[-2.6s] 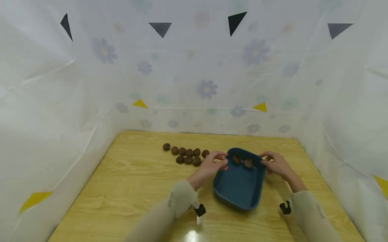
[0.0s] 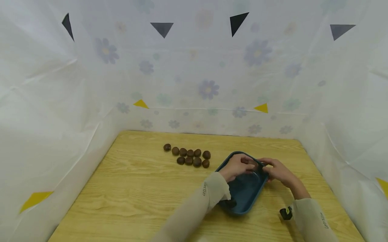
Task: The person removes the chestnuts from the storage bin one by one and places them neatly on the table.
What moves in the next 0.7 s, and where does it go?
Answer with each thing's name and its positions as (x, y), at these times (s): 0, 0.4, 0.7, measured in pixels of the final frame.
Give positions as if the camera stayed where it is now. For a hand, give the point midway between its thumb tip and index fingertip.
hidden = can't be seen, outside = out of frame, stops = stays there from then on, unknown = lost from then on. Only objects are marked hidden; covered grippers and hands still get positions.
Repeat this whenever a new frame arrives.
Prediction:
brown chestnut: (252, 165) (239, 159) (223, 157)
left hand: (256, 164) (240, 157) (227, 156)

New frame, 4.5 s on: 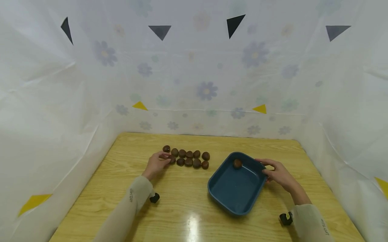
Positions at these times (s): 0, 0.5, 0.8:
left hand: (172, 157) (169, 154) (180, 150)

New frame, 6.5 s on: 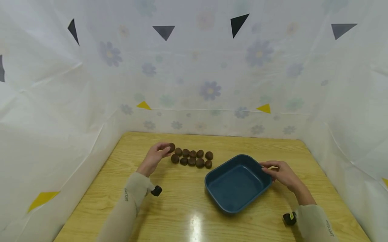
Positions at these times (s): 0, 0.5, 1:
brown chestnut: (171, 147) (167, 153) (167, 156)
left hand: (172, 145) (167, 152) (167, 155)

